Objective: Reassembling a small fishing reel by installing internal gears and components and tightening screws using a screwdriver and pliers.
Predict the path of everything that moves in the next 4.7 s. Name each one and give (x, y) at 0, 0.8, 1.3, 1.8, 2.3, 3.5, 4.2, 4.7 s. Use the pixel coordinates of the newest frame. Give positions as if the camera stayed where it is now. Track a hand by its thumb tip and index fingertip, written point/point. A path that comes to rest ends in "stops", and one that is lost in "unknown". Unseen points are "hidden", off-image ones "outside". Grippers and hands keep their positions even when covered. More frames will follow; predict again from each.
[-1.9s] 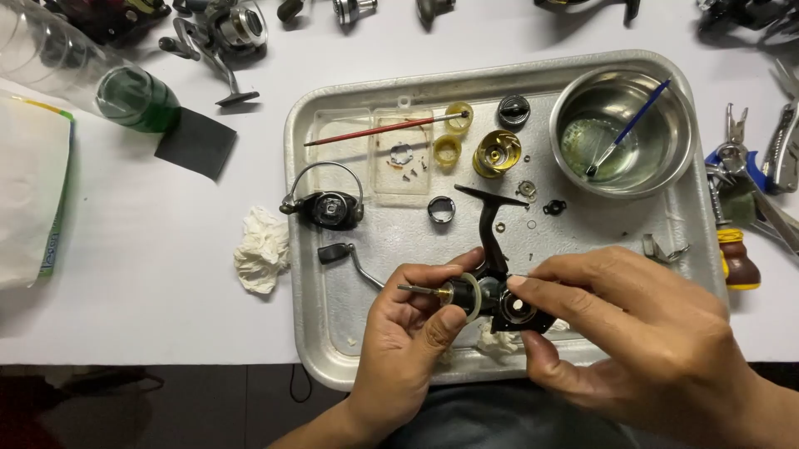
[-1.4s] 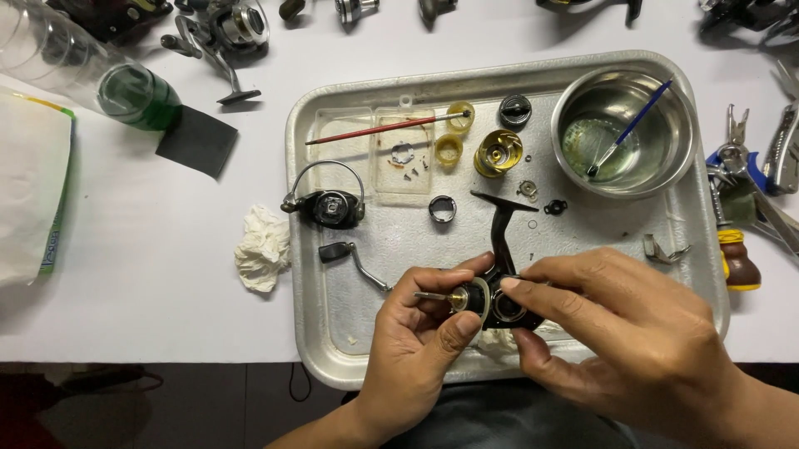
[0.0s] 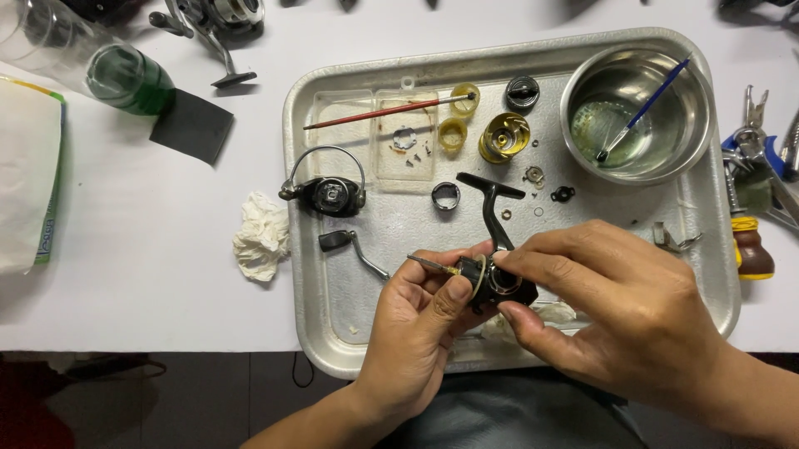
black fishing reel body: (497, 277) (494, 275) (498, 287) (493, 297) (498, 311) (494, 299) (490, 290) (475, 285)
left hand: (463, 283)/(463, 263) (475, 300)/(454, 263) (475, 310)/(457, 276) (476, 324)/(460, 285) (506, 351)/(466, 297) (494, 326)/(463, 285) (484, 316)/(465, 263) (456, 288)/(440, 236)
right hand: (502, 298)/(508, 267) (499, 297)/(505, 253) (502, 309)/(510, 263) (519, 311)/(506, 265) (528, 313)/(502, 287) (516, 316)/(497, 283) (520, 296)/(502, 271) (521, 262)/(528, 258)

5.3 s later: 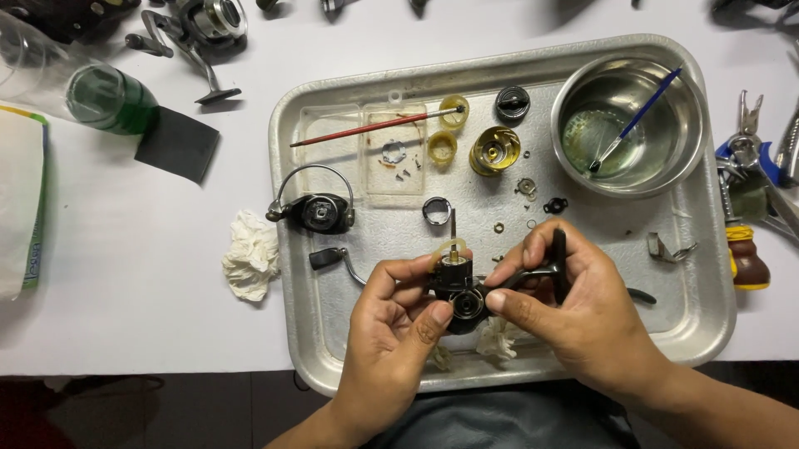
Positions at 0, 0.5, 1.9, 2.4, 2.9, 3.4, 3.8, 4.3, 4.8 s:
black fishing reel body: (464, 299) (486, 296) (442, 311) (391, 303) (396, 305) (400, 307) (412, 313) (400, 310) (439, 311)
left hand: (449, 308)/(440, 263) (436, 301)/(445, 262) (431, 324)/(425, 272) (376, 319)/(354, 279) (381, 319)/(357, 286) (389, 324)/(362, 294) (402, 324)/(373, 302) (390, 321)/(359, 301) (438, 330)/(402, 303)
right hand: (491, 297)/(534, 267) (521, 291)/(559, 255) (471, 301)/(505, 264) (591, 241)/(587, 234) (563, 282)/(568, 275) (495, 292)/(501, 286) (476, 276)/(483, 287) (467, 283)/(483, 283) (498, 318)/(495, 317)

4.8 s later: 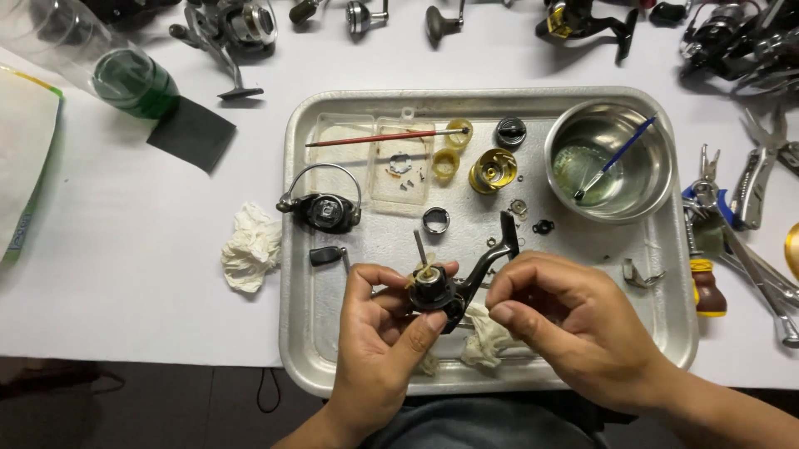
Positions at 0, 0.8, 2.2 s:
black fishing reel body: (442, 299) (464, 300) (467, 306)
left hand: (440, 316)/(407, 291) (470, 327)/(434, 297) (459, 310)/(432, 295)
right hand: (495, 309)/(491, 311) (485, 297)/(483, 296) (540, 291)/(509, 296)

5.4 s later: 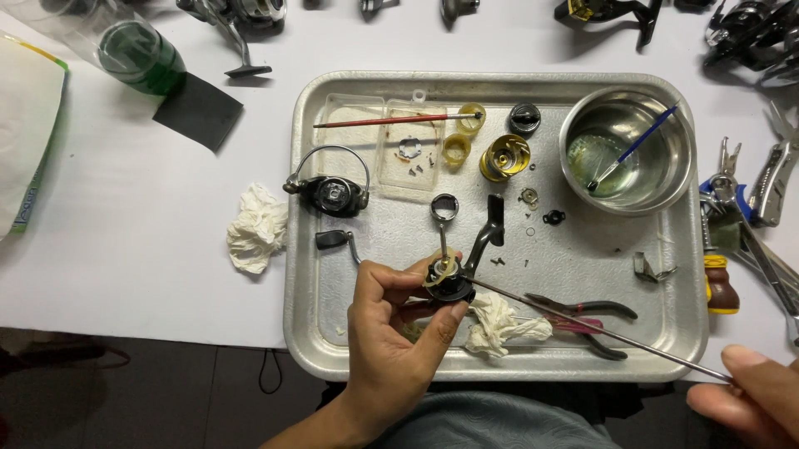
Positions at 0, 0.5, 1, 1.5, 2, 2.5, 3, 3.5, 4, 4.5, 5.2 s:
black fishing reel body: (451, 279) (450, 281) (450, 281) (449, 281) (422, 261) (423, 262) (432, 267) (467, 266) (470, 266) stops
long-shaft screwdriver: hidden (633, 341) (633, 335) (633, 330) (617, 247) (553, 247) (577, 245) (512, 298) (516, 308) (526, 319) (538, 298)
tiny metal screw: (526, 263) (526, 263) (526, 263) (526, 263) (526, 263) (523, 267) (538, 276) hidden hidden hidden hidden
left hand: (463, 310)/(422, 286) (463, 310)/(421, 290) (463, 309)/(419, 291) (461, 309)/(415, 293) (415, 278)/(380, 263) (416, 278)/(381, 265) (427, 285)/(390, 269) (465, 288)/(424, 274) (472, 285)/(429, 275) (473, 286)/(429, 275) (474, 284)/(433, 269)

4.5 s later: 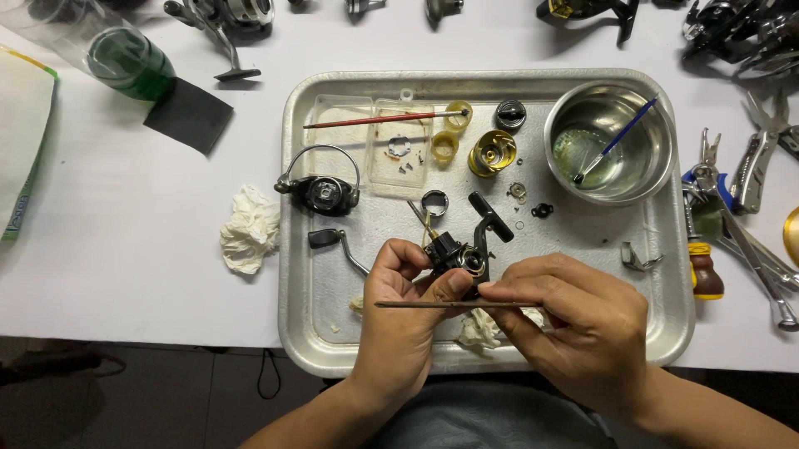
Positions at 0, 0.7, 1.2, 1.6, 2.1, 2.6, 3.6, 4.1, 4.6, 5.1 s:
black fishing reel body: (462, 259) (465, 258) (434, 239) (439, 242) (441, 245) (440, 245) (440, 244) (441, 244) (437, 244) (434, 243)
long-shaft screwdriver: (514, 304) (526, 284) (614, 267) (621, 292) (621, 299) (627, 314) (628, 304) (635, 298) (628, 305) (629, 297)
left hand: (464, 275)/(421, 267) (464, 274)/(424, 261) (435, 262)/(392, 246) (445, 268)/(397, 253) (451, 273)/(400, 259) (454, 275)/(404, 258) (453, 273)/(402, 260) (454, 275)/(402, 260) (451, 275)/(399, 261) (448, 276)/(394, 263)
right hand: (489, 303)/(485, 291) (502, 296)/(498, 285) (666, 296)/(650, 261) (691, 315)/(673, 287) (682, 319)/(667, 292) (682, 343)/(674, 311) (668, 325)/(693, 322) (692, 326)/(701, 281) (669, 328)/(706, 328) (684, 320)/(696, 284)

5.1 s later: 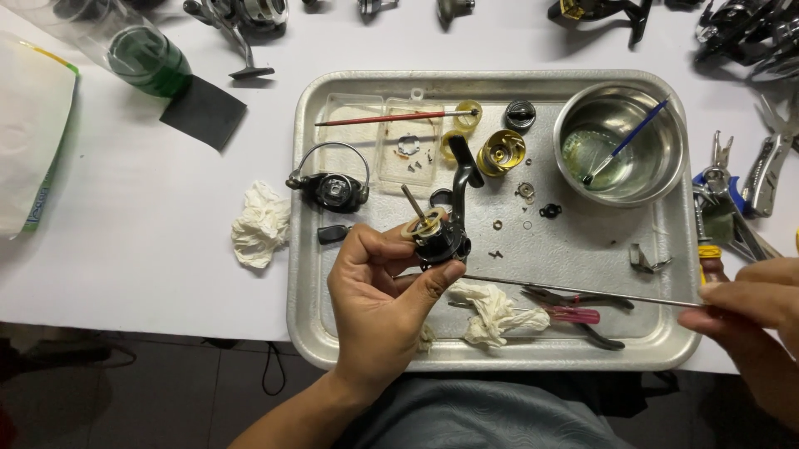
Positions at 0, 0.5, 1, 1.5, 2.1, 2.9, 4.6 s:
black fishing reel body: (443, 239) (447, 241) (440, 240) (438, 245) (430, 252) (435, 255) (444, 263)
long-shaft screwdriver: (637, 298) (636, 293) (627, 292) (633, 302) (625, 314) (580, 322) (616, 302)
left hand: (456, 272)/(403, 259) (459, 274)/(404, 259) (454, 273)/(403, 260) (447, 276)/(399, 261) (436, 277)/(395, 257) (448, 284)/(402, 263) (449, 294)/(408, 263)
right hand: (692, 322)/(705, 286) (693, 311)/(699, 286) (684, 298)/(697, 299) (688, 328)/(699, 292) (683, 343)/(691, 307) (656, 349)/(606, 328) (709, 351)/(668, 301)

